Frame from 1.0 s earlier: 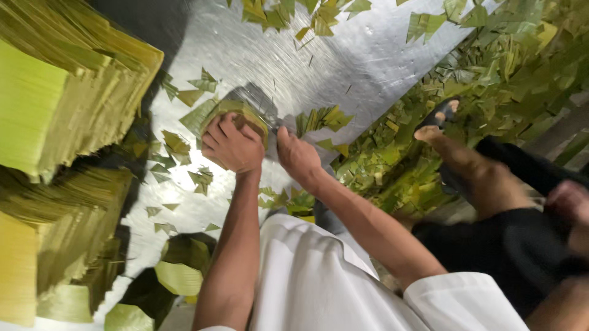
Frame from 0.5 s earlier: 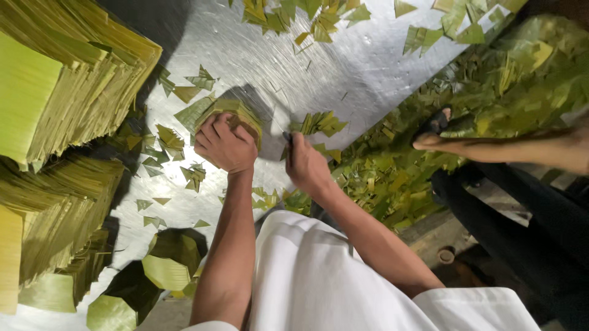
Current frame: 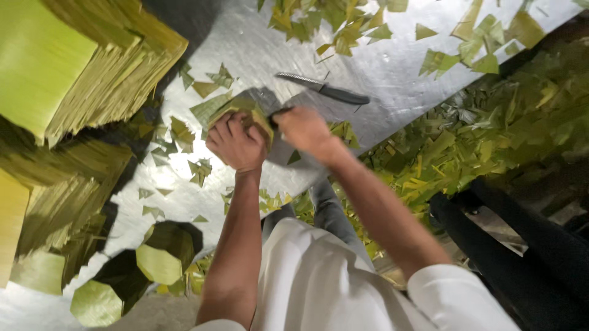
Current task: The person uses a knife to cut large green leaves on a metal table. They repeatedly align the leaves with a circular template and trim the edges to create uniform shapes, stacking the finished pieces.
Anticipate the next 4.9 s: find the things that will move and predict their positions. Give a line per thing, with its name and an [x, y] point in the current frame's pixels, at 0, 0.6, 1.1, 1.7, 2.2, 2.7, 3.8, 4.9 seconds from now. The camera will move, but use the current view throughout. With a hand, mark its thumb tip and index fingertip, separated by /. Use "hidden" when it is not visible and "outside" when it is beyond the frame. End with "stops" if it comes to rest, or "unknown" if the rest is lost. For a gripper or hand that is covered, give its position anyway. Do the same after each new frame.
black-handled knife: [324, 89] [343, 93] [330, 111] [306, 129] [306, 126] [321, 98] [204, 144] [204, 144]
round brown template: [243, 131] [244, 135] [252, 135] [248, 162] [250, 162] [248, 150] [221, 264] [227, 270]
octagonal stack of trimmed leaves: [241, 124] [240, 127] [250, 130] [247, 156] [251, 157] [250, 144] [218, 260] [181, 180]
left hand: [246, 119]/[240, 112] [248, 124]/[241, 117] [253, 132]/[243, 120] [247, 164]/[247, 115] [249, 164]/[248, 123] [248, 152]/[244, 112] [212, 296]/[202, 269] [229, 276]/[230, 267]
right hand: [285, 128]/[277, 119] [350, 106]/[353, 92] [353, 115]/[352, 111] [319, 123]/[320, 121] [322, 120]/[323, 117] [334, 98]/[333, 93] [218, 238]/[212, 220] [184, 182]/[183, 171]

